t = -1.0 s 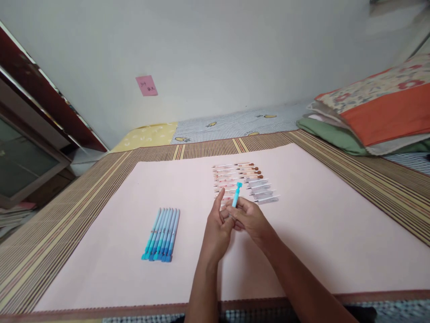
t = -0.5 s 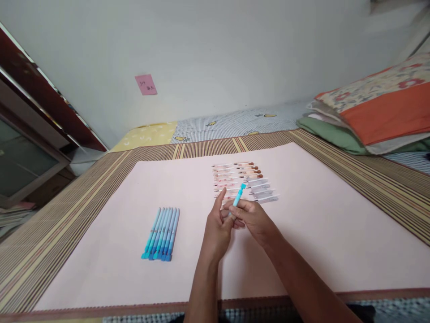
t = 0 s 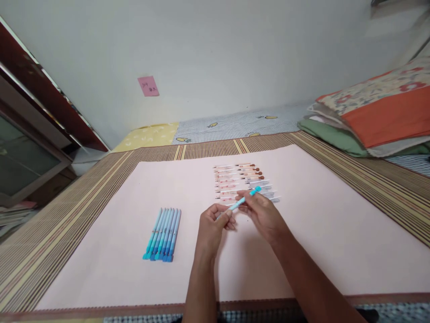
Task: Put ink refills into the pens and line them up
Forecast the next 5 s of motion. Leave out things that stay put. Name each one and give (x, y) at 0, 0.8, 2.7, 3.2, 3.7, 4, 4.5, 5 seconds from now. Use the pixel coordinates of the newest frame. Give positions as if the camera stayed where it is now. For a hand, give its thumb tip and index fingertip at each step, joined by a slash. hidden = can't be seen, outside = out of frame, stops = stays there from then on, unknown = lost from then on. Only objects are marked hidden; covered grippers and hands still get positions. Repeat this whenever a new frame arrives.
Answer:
light blue pen with turquoise end: (243, 200) (232, 204) hidden (181, 237) (180, 232) stops

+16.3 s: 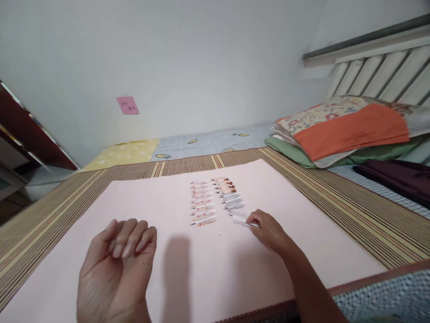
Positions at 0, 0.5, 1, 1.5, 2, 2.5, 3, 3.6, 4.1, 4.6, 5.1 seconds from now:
gray pen front grip section: (235, 216) (237, 217) (234, 220) (235, 220) (236, 220) (232, 215) (222, 217) (220, 215) (211, 223) (209, 221) (211, 216)
white ink refill: (247, 223) (247, 224) (245, 223) (244, 222) (245, 222) (239, 219) (233, 214) (230, 211) (234, 212) (235, 210) (244, 217)
left hand: (125, 225)/(106, 249) (129, 223)/(110, 247) (157, 213)/(144, 234) (187, 211)/(179, 226) (199, 210)/(193, 226) (204, 210)/(202, 222) (224, 220)/(216, 215) (219, 218)/(214, 215) (210, 225)/(212, 225) (203, 215)/(200, 218) (208, 216)/(204, 211)
right hand: (255, 226)/(248, 225) (254, 218)/(249, 218) (247, 223)/(239, 220) (247, 225)/(242, 224) (249, 227)/(244, 225) (244, 217)/(236, 218) (235, 216)/(226, 214) (228, 214)/(224, 212) (231, 215)/(228, 214) (235, 213)/(230, 213) (251, 218)/(248, 219)

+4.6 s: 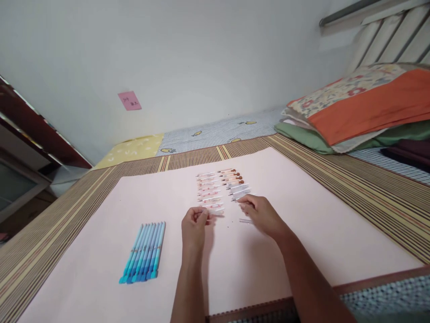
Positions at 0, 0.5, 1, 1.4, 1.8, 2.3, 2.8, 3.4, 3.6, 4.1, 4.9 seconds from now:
gray pen front grip section: (216, 214) (218, 208) (218, 208) (250, 226) (265, 237) (215, 206) (217, 207) (219, 208) (219, 209) (217, 209) (230, 216)
white ink refill: (243, 202) (252, 208) (251, 212) (251, 205) (262, 187) (253, 190) (242, 197) (238, 201) (236, 201) (231, 201) (236, 205)
left hand: (209, 208)/(206, 210) (214, 209)/(210, 203) (214, 206)/(213, 211) (246, 222)/(242, 223) (260, 231)/(257, 231) (209, 208)/(207, 211) (210, 209)/(208, 209) (218, 210)/(215, 209) (220, 211)/(215, 209) (218, 210)/(214, 210) (232, 220)/(226, 218)
right hand: (242, 205)/(238, 205) (260, 209)/(258, 211) (263, 211)/(259, 215) (258, 205)/(257, 208) (264, 189)/(265, 187) (254, 188)/(254, 190) (243, 191)/(246, 197) (235, 198)/(237, 202) (233, 196)/(233, 200) (237, 192)/(235, 196) (235, 192)/(235, 200)

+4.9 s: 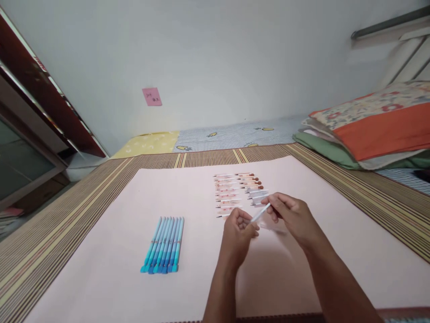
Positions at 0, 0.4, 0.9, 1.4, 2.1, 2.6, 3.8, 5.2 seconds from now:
gray pen front grip section: (256, 218) (249, 220) (241, 216) (254, 217) (263, 222) (262, 223) (252, 219) (254, 219)
white ink refill: (265, 208) (252, 209) (243, 203) (260, 207) hidden hidden hidden hidden
gray pen rear barrel: (272, 228) (270, 225) (267, 211) (280, 200) (270, 205) (270, 204) (259, 199) (257, 200)
left hand: (259, 223)/(252, 220) (256, 226)/(254, 222) (248, 220)/(250, 217) (256, 218)/(262, 222) (267, 224)/(267, 224) (264, 224)/(265, 226) (260, 222)/(252, 223) (267, 219)/(253, 220)
right hand: (267, 195)/(263, 203) (263, 207)/(257, 205) (270, 216)/(273, 217) (284, 197)/(279, 198) (268, 209)/(265, 205) (266, 212)/(262, 212) (248, 212)/(259, 216) (253, 209)/(259, 217)

